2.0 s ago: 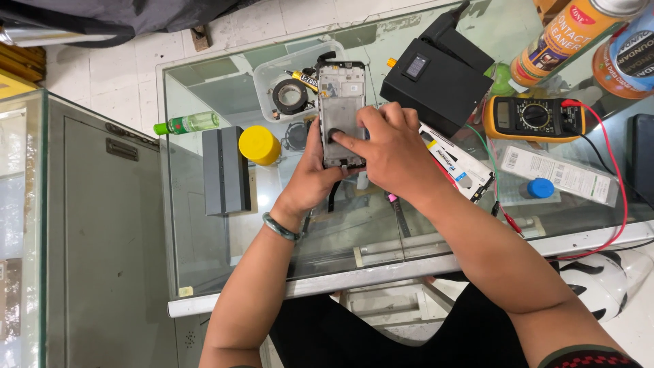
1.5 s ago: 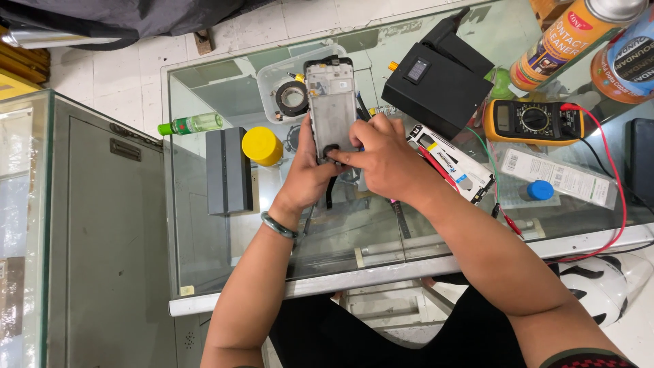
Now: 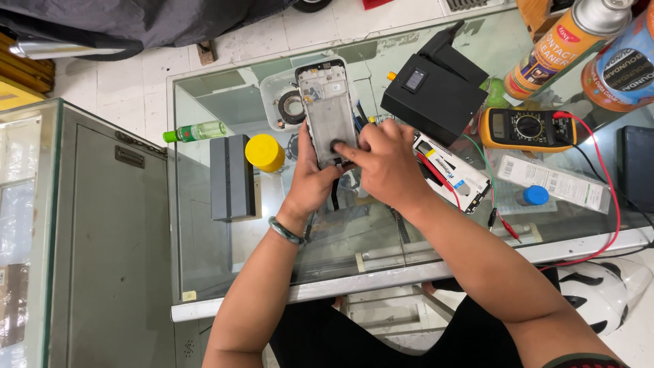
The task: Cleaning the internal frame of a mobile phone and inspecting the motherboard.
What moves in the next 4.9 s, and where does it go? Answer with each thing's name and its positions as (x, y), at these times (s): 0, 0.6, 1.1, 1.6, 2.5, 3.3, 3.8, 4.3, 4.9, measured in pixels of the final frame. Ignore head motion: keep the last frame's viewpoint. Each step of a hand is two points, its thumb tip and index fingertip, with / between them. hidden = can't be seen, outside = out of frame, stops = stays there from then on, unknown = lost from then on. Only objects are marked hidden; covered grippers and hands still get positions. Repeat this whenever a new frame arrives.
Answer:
phone internal frame: (329, 113) (340, 119) (350, 121) (342, 121) (333, 115) (337, 116) (334, 117) (331, 115) (356, 125)
small black cleaning sponge: (337, 145) (354, 119) (340, 113) (357, 115) (341, 157) (342, 162) (333, 165) (367, 141) (357, 129)
left hand: (340, 166)/(314, 108) (348, 171)/(328, 112) (346, 173)/(334, 118) (346, 173)/(328, 113) (337, 168)/(316, 114) (341, 170)/(323, 113) (343, 171)/(325, 114) (342, 171)/(321, 116) (355, 181)/(344, 124)
right hand: (364, 150)/(334, 144) (380, 137)/(352, 121) (373, 138)/(341, 118) (375, 129)/(358, 119) (345, 154)/(341, 157) (348, 157)/(342, 164) (339, 167)/(335, 174) (373, 145)/(365, 138) (365, 128)/(359, 122)

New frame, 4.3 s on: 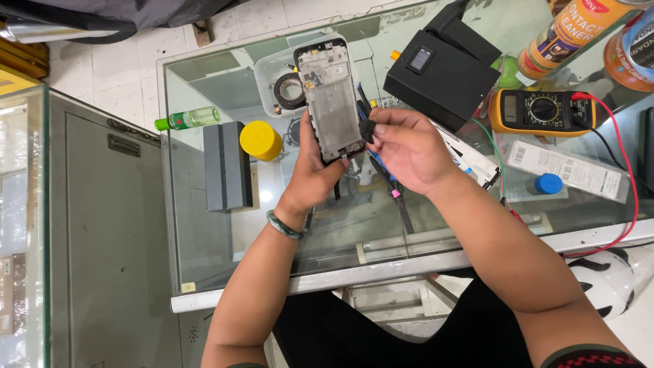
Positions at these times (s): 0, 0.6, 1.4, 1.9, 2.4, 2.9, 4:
phone internal frame: (330, 101) (357, 112) (363, 117) (349, 108) (341, 104) (337, 102) (357, 115)
small black cleaning sponge: (368, 130) (357, 117) (355, 115) (336, 148) (333, 149) (332, 151) (356, 104)
left hand: (342, 160)/(320, 103) (356, 172)/(344, 112) (360, 170)/(350, 108) (356, 162)/(339, 100) (347, 161)/(333, 103) (346, 162)/(340, 109) (354, 174)/(342, 106)
right hand: (374, 134)/(366, 127) (365, 116)/(359, 109) (362, 120)/(356, 116) (344, 145)/(339, 152) (344, 146)/(342, 155) (341, 146)/(338, 155) (370, 104)/(355, 108)

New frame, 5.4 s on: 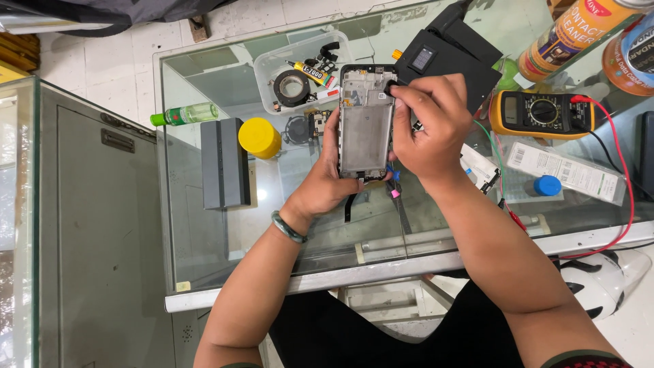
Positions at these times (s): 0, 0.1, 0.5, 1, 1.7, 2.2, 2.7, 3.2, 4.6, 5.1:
phone internal frame: (366, 122) (364, 121) (360, 119) (360, 120) (356, 119) (368, 125) (369, 125) (358, 118) (351, 126) (351, 126)
small black cleaning sponge: (390, 88) (388, 89) (379, 93) (379, 94) (362, 97) (376, 82) (387, 73) (376, 92) (349, 116) (342, 118)
left hand: (372, 192)/(352, 105) (371, 191)/(350, 103) (365, 184)/(345, 105) (367, 183)/(344, 106) (360, 180)/(337, 107) (373, 189)/(355, 107) (367, 184)/(349, 109) (363, 179)/(338, 103) (321, 131)/(339, 113) (320, 127)/(340, 112)
right hand: (406, 94)/(392, 92) (403, 95)/(389, 92) (396, 98)/(378, 100) (395, 99)/(377, 101) (385, 106)/(363, 102) (398, 91)/(374, 84) (403, 84)/(387, 79) (385, 99)/(375, 104) (360, 115)/(348, 122) (355, 117)/(341, 127)

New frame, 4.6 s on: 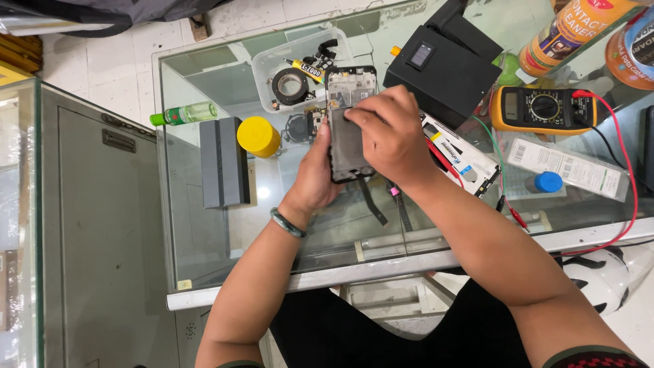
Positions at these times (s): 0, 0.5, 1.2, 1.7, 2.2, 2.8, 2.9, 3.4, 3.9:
phone internal frame: (350, 124) (350, 124) (356, 127) (360, 131) (366, 135) (357, 133) (356, 134) (355, 133) (348, 125)
small black cleaning sponge: (347, 113) (340, 116) (383, 83) (364, 95) (361, 91) (356, 92) (355, 93) (350, 94) (387, 74)
left hand: (320, 129)/(338, 110) (319, 125)/(339, 110) (330, 122)/(349, 102) (338, 129)/(351, 107) (343, 134)/(362, 111) (337, 129)/(354, 109) (337, 129)/(354, 109) (331, 129)/(348, 109) (323, 119)/(358, 108)
right hand: (358, 112)/(347, 120) (354, 115)/(339, 125) (390, 88)/(385, 81) (368, 98)/(360, 103) (370, 92)/(358, 101) (369, 89)/(354, 88) (367, 90)/(353, 90) (353, 99)/(348, 109) (396, 89)/(381, 86)

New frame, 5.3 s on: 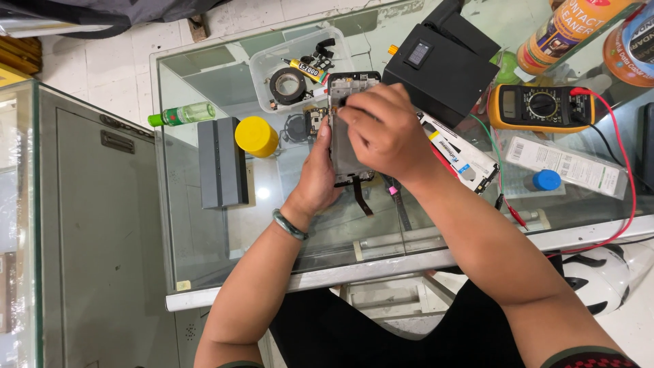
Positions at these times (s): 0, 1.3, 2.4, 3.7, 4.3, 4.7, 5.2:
phone internal frame: (350, 129) (352, 127) (350, 125) (351, 126) (345, 136) (339, 146) (338, 147)
small black cleaning sponge: (342, 102) hidden (369, 89) hidden (344, 112) (337, 123) (331, 126)
left hand: (318, 131)/(327, 116) (326, 124)/(354, 111) (323, 122)/(346, 106) (324, 123)/(333, 106) (298, 113)/(338, 99) (284, 103)/(348, 99) (287, 98)/(349, 101)
right hand: (351, 106)/(341, 114) (376, 95)/(360, 99) (372, 89)/(374, 90) (364, 99)/(357, 105) (353, 110)/(346, 110) (347, 119)/(339, 125) (349, 120)/(332, 127)

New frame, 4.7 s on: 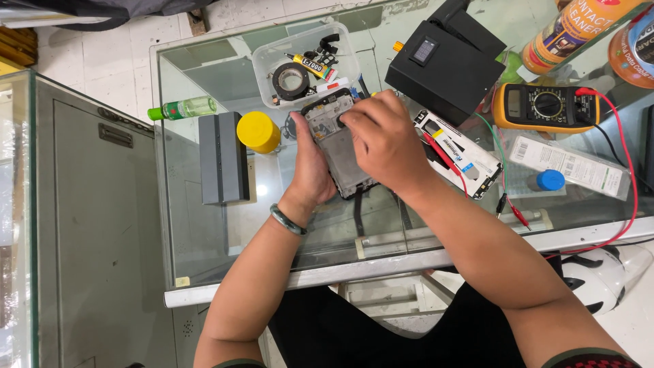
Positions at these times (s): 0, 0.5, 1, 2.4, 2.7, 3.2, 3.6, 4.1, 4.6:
phone internal frame: (342, 143) (341, 144) (338, 142) (312, 124) (310, 123) (325, 131) (332, 134) (326, 129) (316, 125)
small black cleaning sponge: (341, 120) (335, 122) hidden hidden hidden hidden hidden hidden (341, 135)
left hand: (288, 98)/(353, 95) (291, 93)/(353, 97) (291, 95)/(352, 96) (254, 108)/(326, 85) (254, 109)/(318, 79) (277, 111)/(339, 89) (281, 107)/(342, 91) (277, 108)/(337, 88) (261, 109)/(322, 81)
right hand: (351, 116)/(343, 122) (353, 117)/(337, 124) (360, 116)/(345, 122) (325, 145)/(316, 148) (333, 134)/(324, 140) (325, 132)/(323, 137) (324, 143)/(319, 150) (323, 146)/(315, 151) (346, 132)/(340, 135)

